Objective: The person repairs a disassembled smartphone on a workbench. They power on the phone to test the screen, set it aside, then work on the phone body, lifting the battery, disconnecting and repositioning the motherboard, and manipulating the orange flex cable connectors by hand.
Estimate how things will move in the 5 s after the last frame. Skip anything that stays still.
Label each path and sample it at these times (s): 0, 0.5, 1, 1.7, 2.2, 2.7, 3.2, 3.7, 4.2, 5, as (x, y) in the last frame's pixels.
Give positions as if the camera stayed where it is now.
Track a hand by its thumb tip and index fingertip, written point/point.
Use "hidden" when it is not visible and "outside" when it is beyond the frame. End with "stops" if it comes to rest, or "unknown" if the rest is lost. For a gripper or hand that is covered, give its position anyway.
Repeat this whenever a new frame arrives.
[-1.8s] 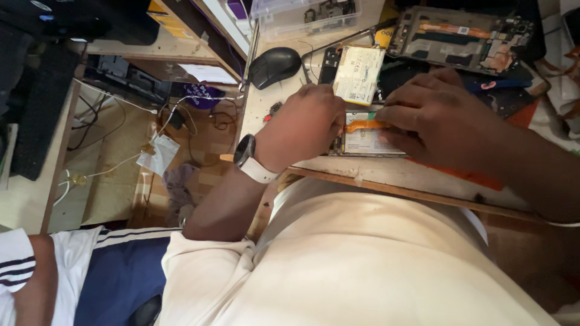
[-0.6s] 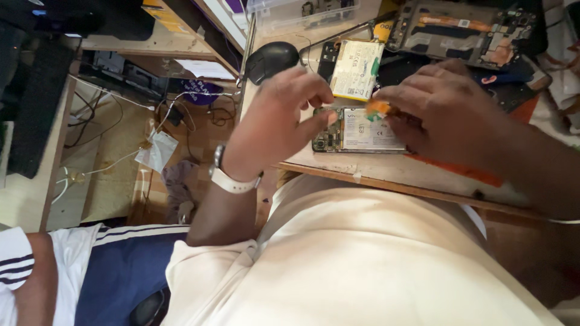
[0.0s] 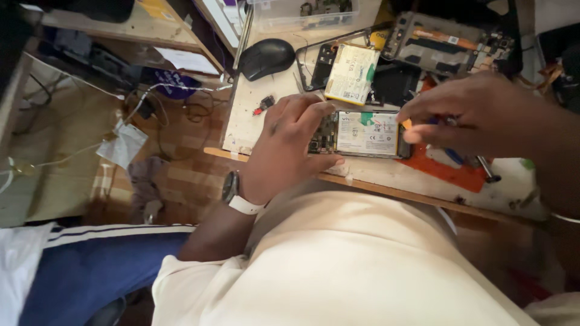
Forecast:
opened smartphone body with motherboard: (358, 134) (332, 129) (345, 126) (335, 114) (321, 95) (329, 101) (335, 104) (338, 106) (340, 108) (345, 111)
white Vivo battery with green tab: (367, 133) (367, 133) (367, 133) (367, 133) (363, 119) (364, 119) (366, 120) (366, 122) stops
left hand: (338, 164)/(334, 108) (315, 158)/(306, 103) (325, 153)/(319, 100) (318, 138)/(303, 85) (307, 121)/(292, 72) (315, 132)/(306, 76) (319, 132)/(310, 79) (320, 134)/(315, 83) (322, 137)/(318, 86) (324, 140)/(318, 89)
right hand: (412, 143)/(403, 119) (357, 124)/(357, 109) (371, 122)/(368, 107) (373, 120)/(369, 100) (356, 101)/(356, 86) (358, 92)/(359, 82) (360, 90)/(365, 83) (366, 92)/(368, 85) (365, 118)/(363, 78) (378, 100)/(374, 58)

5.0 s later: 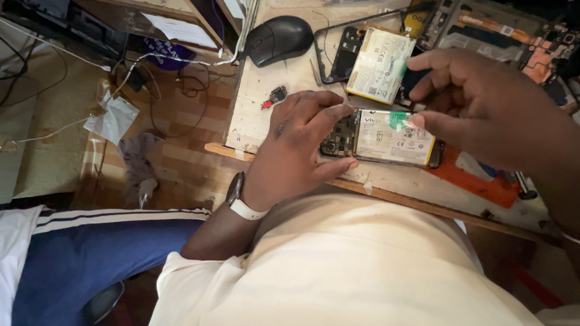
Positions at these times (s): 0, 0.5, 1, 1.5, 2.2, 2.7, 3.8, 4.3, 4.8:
opened smartphone body with motherboard: (381, 138) (387, 143) (399, 145) (402, 146) (408, 148) (403, 148) (391, 145) stops
white Vivo battery with green tab: (394, 138) (395, 139) (395, 141) (397, 142) (396, 141) (396, 138) (404, 140) stops
left hand: (351, 167)/(351, 109) (367, 172)/(372, 107) (379, 171)/(389, 114) (385, 177)/(399, 111) (393, 177)/(416, 111) (378, 178)/(387, 122) (352, 166)/(351, 152) stops
right hand: (418, 121)/(417, 69) (416, 120)/(414, 71) (431, 153)/(418, 79) (434, 130)/(425, 83) (440, 137)/(445, 86) (432, 134)/(434, 103) (435, 125)/(432, 116) (424, 136)/(426, 117) (419, 129)/(422, 115)

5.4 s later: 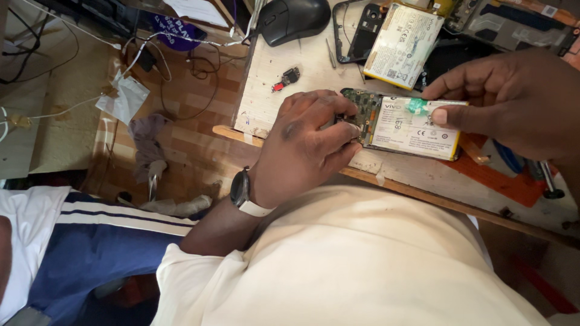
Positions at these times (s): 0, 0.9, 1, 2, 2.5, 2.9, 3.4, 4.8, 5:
right hand: (431, 110)/(435, 100) (422, 129)/(434, 96) (423, 141)/(438, 94) (411, 137)/(419, 105) (412, 137)/(424, 104) (412, 138)/(418, 109) (419, 143)/(433, 127) (419, 133)/(428, 125) (420, 134)/(432, 125)

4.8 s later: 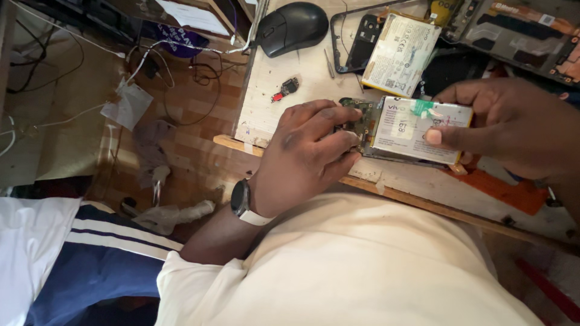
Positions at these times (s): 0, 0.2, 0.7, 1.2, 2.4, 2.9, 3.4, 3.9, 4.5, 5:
opened smartphone body with motherboard: (395, 133) (395, 132) (390, 128) (389, 129) (397, 131) (390, 126) (390, 129) (406, 106) (412, 144) (408, 144)
white Vivo battery with green tab: (421, 130) (420, 132) (433, 130) (439, 133) (295, 100) (303, 95) (293, 99) stops
wide orange flex cable: hidden hidden hidden hidden (396, 122) (396, 122) (396, 122) (420, 115) (425, 163) (425, 167)
long orange flex cable: (459, 168) (459, 168) hidden hidden hidden hidden hidden hidden (453, 222) (449, 225)
left hand: (354, 158)/(353, 142) (354, 157)/(353, 141) (354, 155)/(351, 140) (354, 157)/(350, 140) (314, 121)/(272, 66) (333, 131)/(303, 74) (356, 156)/(370, 81) (389, 123)/(363, 51) (384, 130)/(391, 72) (383, 130)/(392, 72)
right hand: (423, 138)/(433, 129) (425, 139)/(436, 129) (433, 137)/(445, 120) (446, 136)/(455, 120) (434, 132)/(443, 98) (405, 151)/(417, 113) (406, 172)/(416, 98) (396, 156)/(445, 80) (418, 131)/(423, 114) (417, 145)/(424, 127)

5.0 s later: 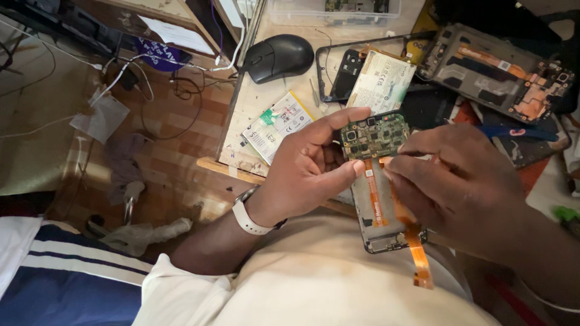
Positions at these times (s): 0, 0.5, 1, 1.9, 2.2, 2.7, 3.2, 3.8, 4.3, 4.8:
opened smartphone body with motherboard: (382, 179) (382, 179) (382, 176) (374, 179) (375, 180) (373, 173) (369, 166) (371, 174) stops
wide orange flex cable: (398, 197) (397, 199) (395, 189) (394, 195) (394, 199) (394, 197) (398, 196) (408, 210) (481, 136) outside
long orange flex cable: (420, 261) (415, 253) (423, 249) (427, 245) (424, 247) (421, 243) (419, 232) (423, 239) (418, 231) (422, 227)
left hand: (360, 166)/(367, 112) (360, 167)/(367, 114) (362, 164)/(366, 111) (355, 163)/(356, 115) (355, 163)/(355, 114) (352, 160)/(348, 110) (350, 155)/(343, 104) (354, 159)/(349, 110) (351, 155)/(344, 105) (354, 158)/(347, 109)
right hand: (390, 181)/(396, 165) (386, 179)/(392, 159) (401, 184)/(391, 155) (408, 189)/(409, 173) (423, 199)/(425, 183) (418, 207)/(401, 165) (407, 198)/(395, 181) (426, 209)/(399, 171) (491, 130)/(482, 123) (555, 116)/(564, 84)

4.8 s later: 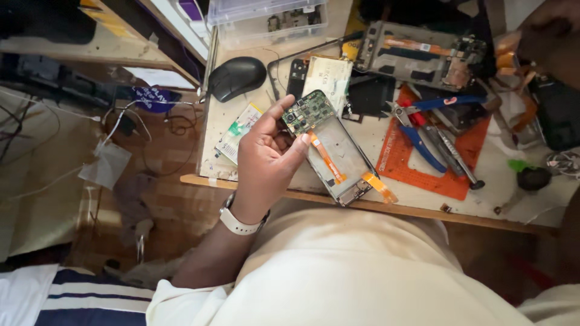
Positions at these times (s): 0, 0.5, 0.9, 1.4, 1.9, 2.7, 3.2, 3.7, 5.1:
opened smartphone body with motherboard: (330, 148) (324, 135) (322, 135) (322, 139) (320, 133) (322, 139) (330, 146) (333, 147) (322, 146)
wide orange flex cable: (507, 50) (480, 48) stops
long orange flex cable: (380, 187) (377, 171) (352, 139) (353, 152) (349, 141) (351, 150) (350, 159) (352, 158) (367, 183)
left hand: (307, 137)/(294, 97) (296, 127)/(279, 87) (294, 129)/(276, 86) (296, 131)/(279, 88) (291, 125)/(274, 85) (297, 131)/(282, 89) (307, 139)/(294, 92) (305, 143)/(297, 95) (296, 140)/(285, 99)
right hand: (490, 71)/(492, 42) (374, 166)/(365, 133) (357, 156)/(344, 148) (352, 159)/(343, 160) (373, 191)/(363, 143) (360, 168)/(364, 141) (334, 135)/(337, 125) (336, 129)/(333, 125) (365, 180)/(347, 165)

